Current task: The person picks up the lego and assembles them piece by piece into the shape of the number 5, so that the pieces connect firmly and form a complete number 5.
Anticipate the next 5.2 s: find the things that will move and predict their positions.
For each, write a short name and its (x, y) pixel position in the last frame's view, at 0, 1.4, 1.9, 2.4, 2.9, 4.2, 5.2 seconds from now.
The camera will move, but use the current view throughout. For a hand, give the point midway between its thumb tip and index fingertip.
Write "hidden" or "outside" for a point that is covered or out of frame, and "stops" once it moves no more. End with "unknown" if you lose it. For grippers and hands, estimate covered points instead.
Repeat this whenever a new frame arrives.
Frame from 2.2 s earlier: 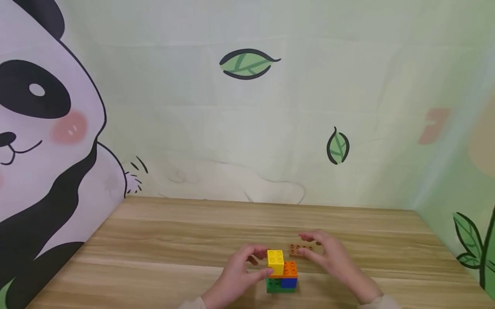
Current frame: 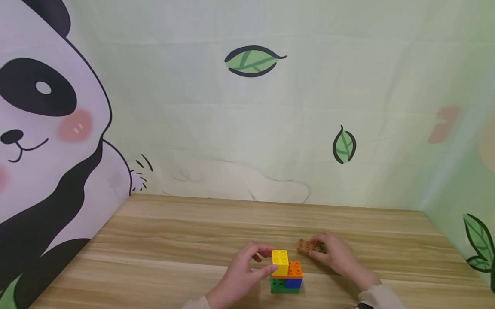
brown flat lego plate: (310, 247) (302, 237) (296, 240) (291, 249) (288, 253) stops
right hand: (301, 242) (293, 231) (287, 236) (280, 243) (277, 247) stops

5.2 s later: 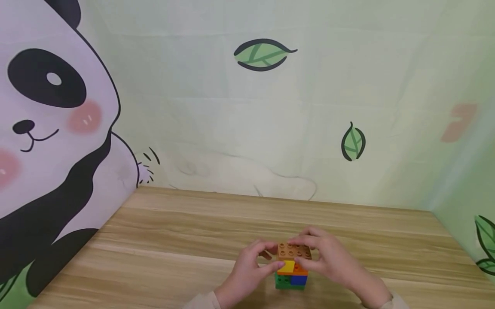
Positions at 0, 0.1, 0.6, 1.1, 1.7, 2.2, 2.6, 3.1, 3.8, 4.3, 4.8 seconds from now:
right hand: (285, 245) (285, 246) (285, 247) (285, 247) (286, 247) (285, 247) (286, 245) (298, 240) (301, 256) (296, 260) (297, 263)

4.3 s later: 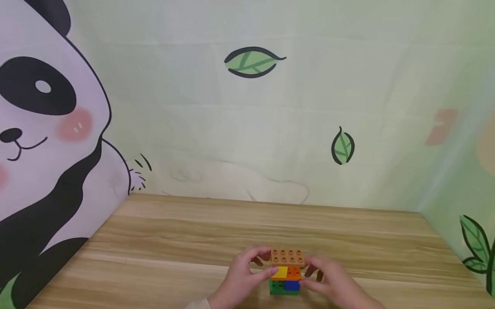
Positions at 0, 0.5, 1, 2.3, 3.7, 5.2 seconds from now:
brown flat lego plate: (288, 257) (286, 256) (284, 253) (280, 249) (279, 253) (280, 259)

